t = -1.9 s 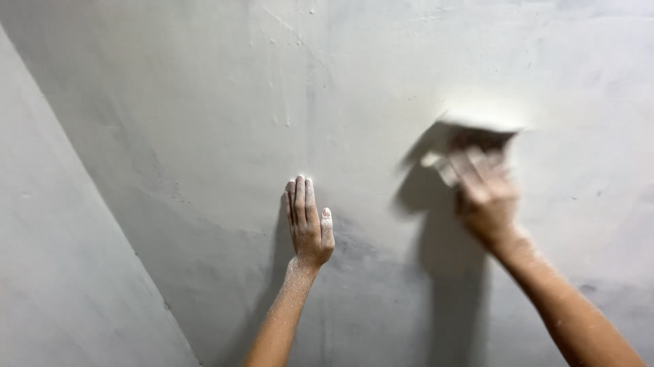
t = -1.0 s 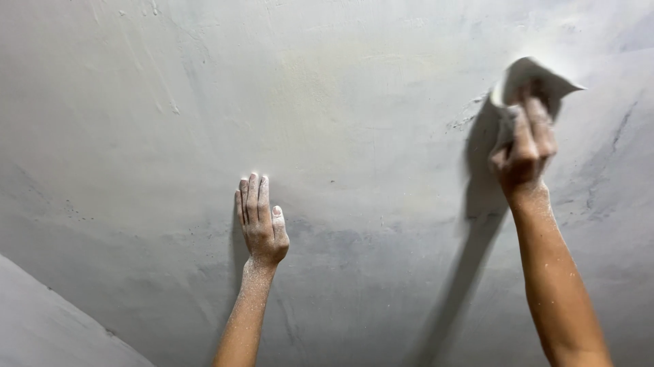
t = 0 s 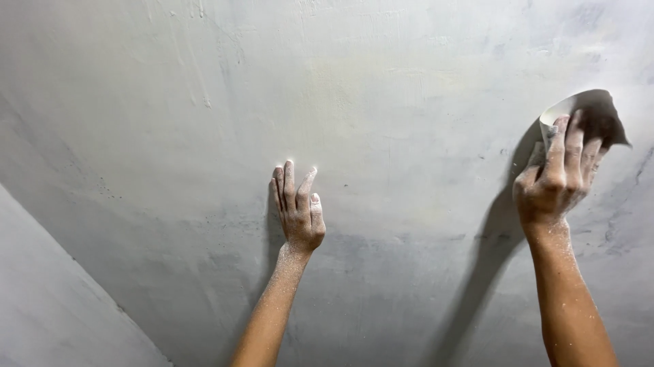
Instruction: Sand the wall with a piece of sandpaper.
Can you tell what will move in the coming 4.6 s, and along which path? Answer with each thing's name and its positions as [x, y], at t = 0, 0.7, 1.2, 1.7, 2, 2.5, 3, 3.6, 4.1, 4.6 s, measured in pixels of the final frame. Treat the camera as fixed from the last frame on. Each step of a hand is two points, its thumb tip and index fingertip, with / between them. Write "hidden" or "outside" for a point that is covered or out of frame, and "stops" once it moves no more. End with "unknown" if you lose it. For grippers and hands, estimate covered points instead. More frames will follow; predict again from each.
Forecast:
dusty white sandpaper sheet: [585, 117] [416, 183] [366, 224] [348, 194] [434, 77] [384, 35] [288, 34] [251, 63] [276, 5] outside
left hand: [311, 196]/[311, 172] [307, 222]/[311, 200] [301, 239]/[300, 216] [271, 230]/[260, 207] [271, 226]/[259, 200] [264, 216]/[250, 192] [252, 210]/[241, 186] [262, 205]/[251, 181] [238, 173]/[217, 145] [236, 172]/[210, 142]
right hand: [543, 141]/[558, 120] [398, 203]/[391, 188] [373, 236]/[355, 227] [359, 203]/[338, 197] [385, 116]/[385, 88] [353, 81]/[348, 55] [278, 87]/[260, 69] [266, 99]/[235, 88] [276, 60]/[252, 34] outside

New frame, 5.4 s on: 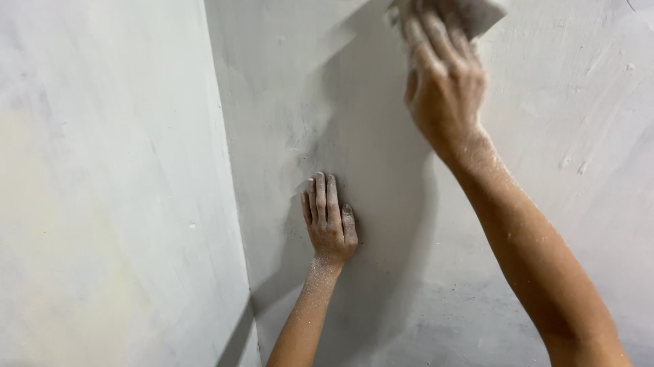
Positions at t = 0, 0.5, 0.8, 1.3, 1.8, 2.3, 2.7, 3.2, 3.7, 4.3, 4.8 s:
dusty white sandpaper sheet: [452, 15] [403, 159] [439, 184] [472, 239] [548, 224] [469, 266] [406, 328] [559, 306] [531, 258] [486, 283] [475, 314]
left hand: [342, 205]/[328, 177] [340, 250]/[327, 224] [323, 266]/[313, 241] [323, 275]/[313, 249] [323, 286]/[314, 261] [291, 281]/[280, 256] [348, 274]/[350, 248] [444, 261]/[459, 239] [426, 293]/[437, 272] [415, 287]/[416, 264] [424, 287]/[427, 268]
right hand: [402, 59]/[392, 33] [400, 188]/[380, 171] [431, 208]/[417, 192] [447, 265]/[437, 254] [503, 254]/[488, 245] [460, 281]/[451, 277] [419, 348]/[404, 336] [548, 321]/[543, 302] [520, 273]/[514, 266] [490, 297]/[479, 288] [486, 327]/[480, 317]

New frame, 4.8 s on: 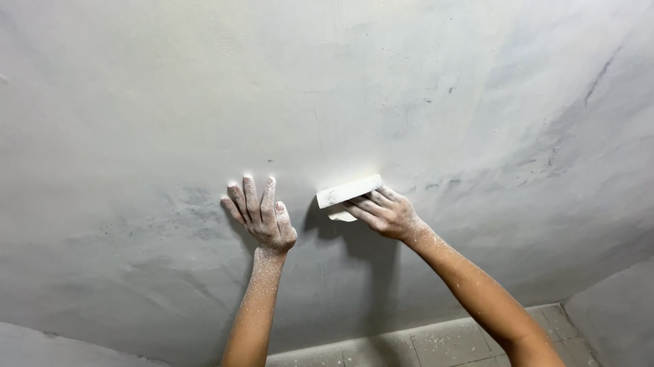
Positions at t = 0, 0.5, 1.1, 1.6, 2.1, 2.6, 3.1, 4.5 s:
dusty white sandpaper sheet: [348, 196] [338, 209] [408, 164] [444, 175] [522, 133] [537, 119] [489, 135] [552, 180]
left hand: [273, 205]/[269, 180] [271, 223]/[274, 198] [268, 224]/[270, 203] [283, 219]/[294, 197] [328, 202]/[339, 179] [406, 179]/[409, 154] [417, 165]/[416, 139] [519, 201]/[524, 185]
right hand: [361, 205]/[354, 197] [352, 219]/[334, 216] [394, 185]/[389, 179] [434, 190]/[432, 189] [489, 159]/[491, 151] [512, 151]/[510, 141] [493, 154]/[489, 142] [559, 188]/[555, 177]

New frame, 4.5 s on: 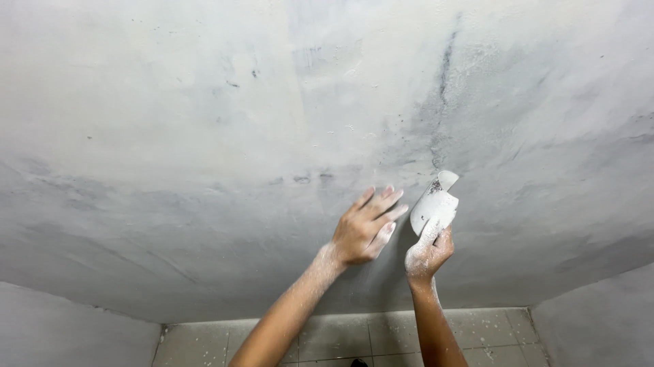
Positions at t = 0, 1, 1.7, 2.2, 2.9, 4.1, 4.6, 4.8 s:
dusty white sandpaper sheet: [434, 206] [412, 322] outside [570, 320] [647, 103] [521, 177] [600, 145] [506, 183]
left hand: [391, 225]/[404, 207] [313, 317]/[327, 311] [409, 332]/[419, 330] [451, 322]/[456, 315] [450, 162]/[463, 141] [448, 176]/[455, 146] stops
right hand: [437, 217]/[441, 203] [427, 324]/[415, 314] outside/[503, 366] [575, 332]/[574, 316] [602, 130]/[622, 107] [503, 192]/[512, 180] [542, 164]/[550, 153] [501, 186]/[500, 179]

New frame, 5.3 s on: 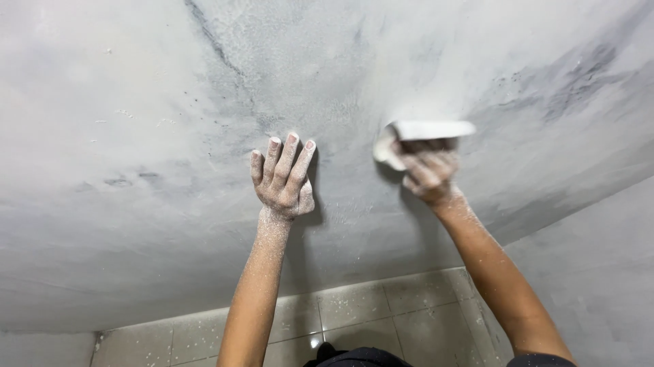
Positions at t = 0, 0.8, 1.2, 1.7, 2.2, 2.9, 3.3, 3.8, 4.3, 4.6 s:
dusty white sandpaper sheet: [419, 139] [452, 125] [489, 106] outside [401, 78] outside outside outside outside hidden
left hand: [299, 177]/[310, 145] [297, 182]/[308, 153] [304, 186]/[311, 154] [317, 178]/[321, 143] [324, 139]/[327, 96] outside outside outside outside outside
right hand: [403, 155]/[398, 149] [432, 143]/[428, 133] [464, 128]/[469, 101] [500, 50]/[499, 12] [390, 107]/[378, 89] outside outside outside outside outside

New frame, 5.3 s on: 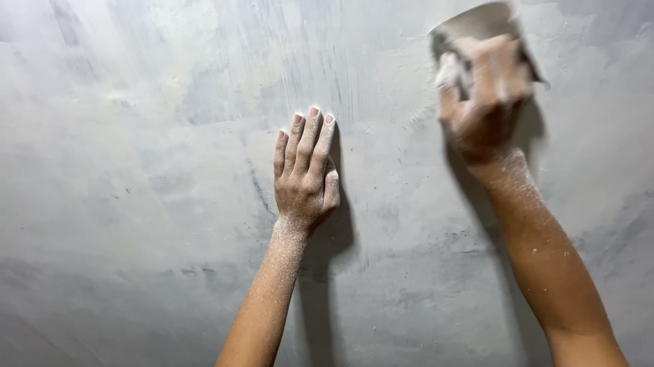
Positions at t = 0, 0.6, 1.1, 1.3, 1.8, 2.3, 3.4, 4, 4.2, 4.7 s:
dusty white sandpaper sheet: [482, 41] [383, 154] [393, 211] [456, 252] [493, 268] [470, 284] outside outside outside outside
left hand: [321, 165]/[328, 121] [316, 160]/[315, 121] [322, 176]/[321, 145] [313, 205]/[318, 173] [339, 258]/[342, 230] [362, 285]/[367, 261] outside outside outside outside
right hand: [463, 62]/[458, 54] [373, 162]/[381, 171] [432, 183]/[436, 175] [512, 223]/[508, 225] [474, 271]/[481, 263] [454, 301]/[451, 295] outside outside outside outside

